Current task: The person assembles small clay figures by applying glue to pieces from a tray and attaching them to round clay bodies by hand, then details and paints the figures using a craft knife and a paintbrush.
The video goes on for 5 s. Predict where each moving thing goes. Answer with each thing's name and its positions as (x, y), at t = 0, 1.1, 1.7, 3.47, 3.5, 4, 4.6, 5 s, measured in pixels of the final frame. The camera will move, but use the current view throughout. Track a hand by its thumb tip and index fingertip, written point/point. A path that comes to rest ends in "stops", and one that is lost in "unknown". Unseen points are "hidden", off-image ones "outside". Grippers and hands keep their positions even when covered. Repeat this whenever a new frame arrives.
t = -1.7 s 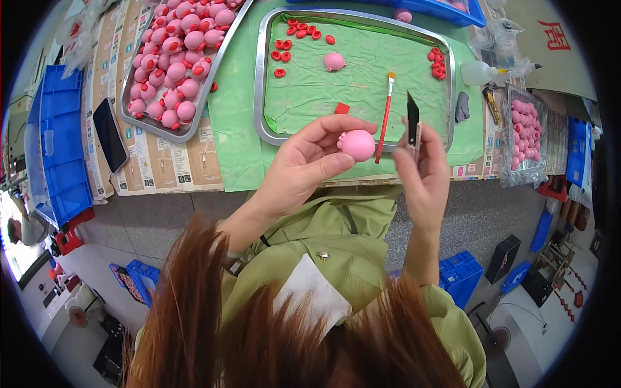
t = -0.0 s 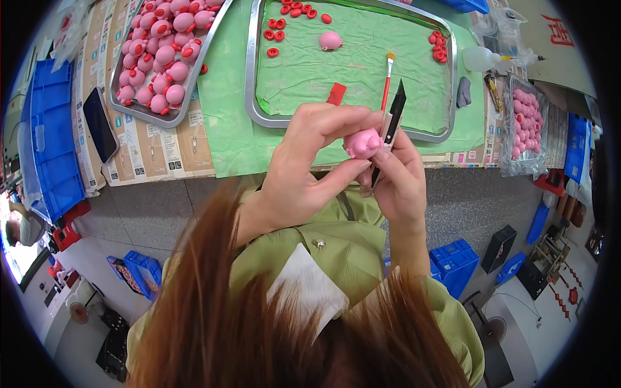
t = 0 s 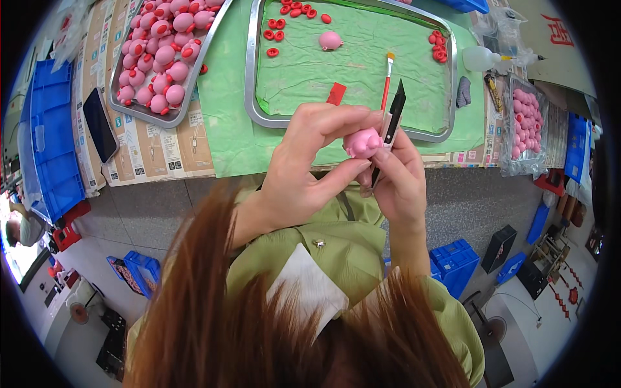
round pink clay figure: (363, 144) (398, 2) outside hidden hidden hidden hidden hidden
round pink clay figure: hidden hidden outside (343, 142) (343, 141) (343, 137) (341, 134) (342, 131)
craft knife with black blade: (390, 131) (423, 136) (442, 129) (380, 169) (380, 169) (379, 161) (371, 158) (373, 153)
left hand: (354, 165)/(359, 111) outside outside (354, 160)/(352, 121) (354, 160)/(352, 121) (353, 157)/(350, 117) (350, 152)/(347, 115) (351, 148)/(348, 114)
right hand: (380, 146)/(365, 124) (402, 138)/(395, 124) (427, 132)/(417, 119) (367, 164)/(366, 157) (367, 163)/(366, 157) (368, 158)/(367, 148) (371, 158)/(364, 138) (371, 155)/(367, 136)

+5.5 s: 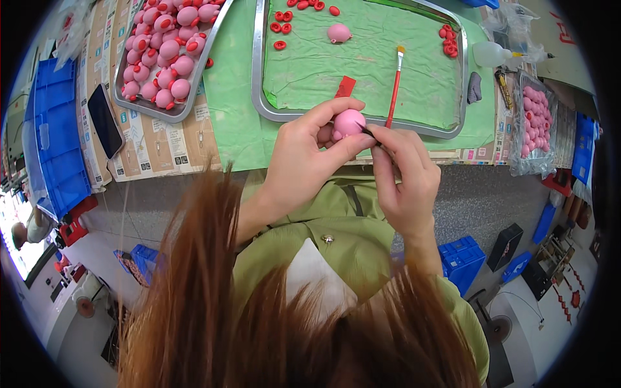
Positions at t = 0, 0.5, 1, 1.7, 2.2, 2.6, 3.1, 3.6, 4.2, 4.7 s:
round pink clay figure: (349, 124) (349, 122) (351, 124) (351, 123) (321, 125) (328, 138) (334, 139) stops
craft knife with black blade: (383, 148) (385, 147) (388, 152) (393, 144) (429, 84) (434, 101) stops
small red sandpaper strip: (345, 88) (345, 88) (345, 88) (345, 88) (345, 88) (340, 91) (338, 131) (341, 137) (328, 154) (330, 155)
left hand: (360, 140)/(357, 107) (362, 139)/(359, 106) (362, 140)/(359, 107) (364, 142)/(361, 105) (336, 142)/(332, 108) (340, 155)/(329, 123) (343, 150)/(334, 124) stops
right hand: (379, 150)/(376, 130) (380, 146)/(377, 127) (380, 149)/(377, 129) (384, 146)/(384, 123) (425, 85)/(426, 68) (347, 90)/(357, 79) (345, 120)/(348, 117) (349, 127)/(353, 123) (341, 133)/(346, 129) (345, 132)/(350, 128)

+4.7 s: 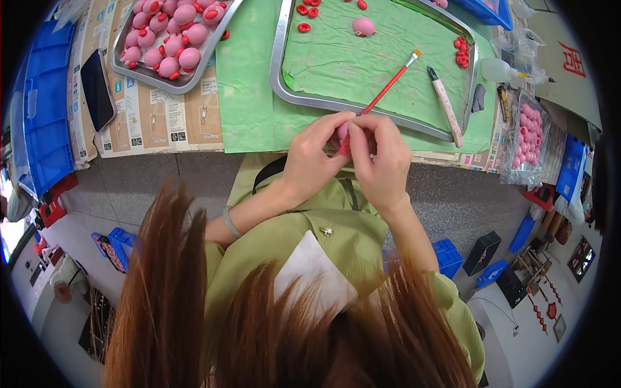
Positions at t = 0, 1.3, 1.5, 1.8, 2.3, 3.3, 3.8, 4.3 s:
red-handled paintbrush: (387, 86) (387, 86) (387, 86) (387, 86) (387, 86) (419, 127) (416, 111) (401, 123)
small red sandpaper strip: (345, 145) (359, 129) (359, 126) (354, 132) (347, 142) (366, 88) stops

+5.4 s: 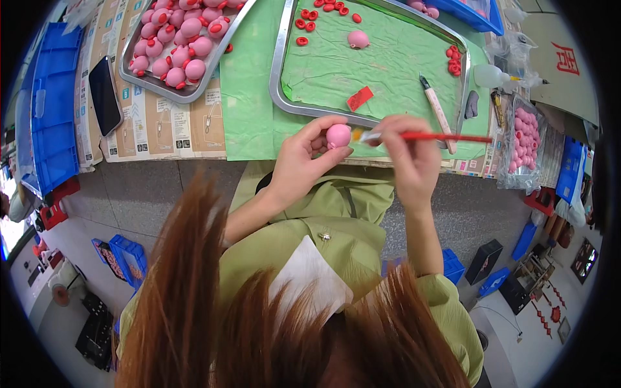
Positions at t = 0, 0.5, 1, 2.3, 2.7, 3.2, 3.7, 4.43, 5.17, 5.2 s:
round pink clay figure: (339, 136) (343, 140) (352, 143) (344, 135) (337, 131) (335, 131) (338, 131) (338, 127) stops
craft knife with black blade: (438, 113) (438, 113) (438, 113) (384, 150) (371, 145) (370, 147) (370, 145) stops
red-handled paintbrush: (423, 136) (456, 129) (460, 141) (398, 173) (382, 174) (384, 174) (387, 171) (384, 170) stops
left hand: (347, 153)/(343, 122) (347, 157)/(347, 117) (340, 147)/(357, 124) (364, 153)/(361, 118) (361, 146)/(354, 116) (356, 146)/(351, 118) (357, 143)/(352, 117) (360, 142)/(355, 115) stops
right hand: (386, 129)/(387, 125) (423, 120)/(423, 114) (420, 129)/(426, 123) (384, 159)/(380, 129) (373, 158)/(366, 132) (368, 154)/(362, 133) (370, 152)/(365, 132) unknown

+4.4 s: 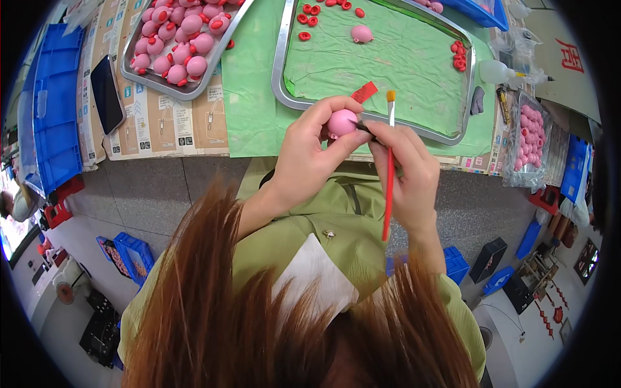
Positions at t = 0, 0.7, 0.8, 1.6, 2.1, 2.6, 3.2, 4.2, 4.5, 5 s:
round pink clay figure: (342, 123) (342, 123) (341, 122) (352, 121) (353, 127) stops
craft knife with black blade: (375, 140) (376, 138) (376, 138) (431, 92) stops
red-handled paintbrush: (389, 168) (387, 166) (387, 166) (456, 136) (437, 136) (439, 131) (444, 137) (445, 137) (442, 153) (444, 138)

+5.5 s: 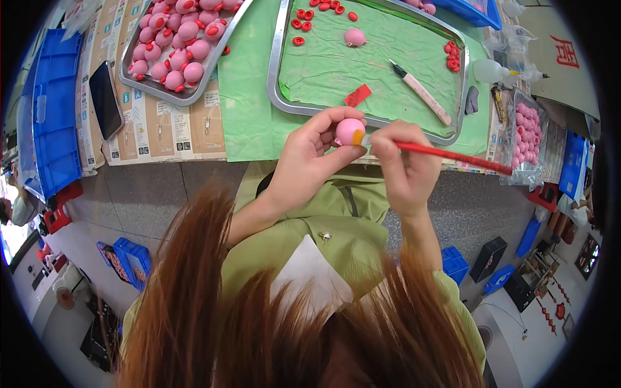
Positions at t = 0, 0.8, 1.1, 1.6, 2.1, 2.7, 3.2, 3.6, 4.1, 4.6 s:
round pink clay figure: (350, 133) (351, 129) (348, 131) (325, 81) (355, 78) stops
red-handled paintbrush: (434, 151) (428, 84) (400, 81) (390, 74) stops
white glue bottle with yellow nozzle: (490, 71) (490, 71) (490, 71) (490, 71) (490, 71) (496, 75) (435, 120) (446, 146) (432, 142) (424, 143)
small red cup-shaped piece: (298, 41) (298, 41) (298, 41) (298, 41) (303, 38) (356, 61) (342, 92) (342, 98) stops
left hand: (360, 150)/(358, 116) (354, 152)/(353, 107) (356, 155)/(353, 108) (328, 98)/(325, 72) (296, 37)/(298, 29) (331, 67)/(334, 51) (327, 93)/(339, 80) (324, 98)/(340, 89) stops
right hand: (374, 136)/(375, 135) (407, 91)/(410, 106) (393, 97)/(408, 110) (419, 85)/(431, 79) (498, 96)/(516, 100) (493, 74)/(496, 70) (426, 136)/(442, 108) (422, 166)/(459, 132) (412, 155)/(446, 129) (406, 157)/(439, 130)

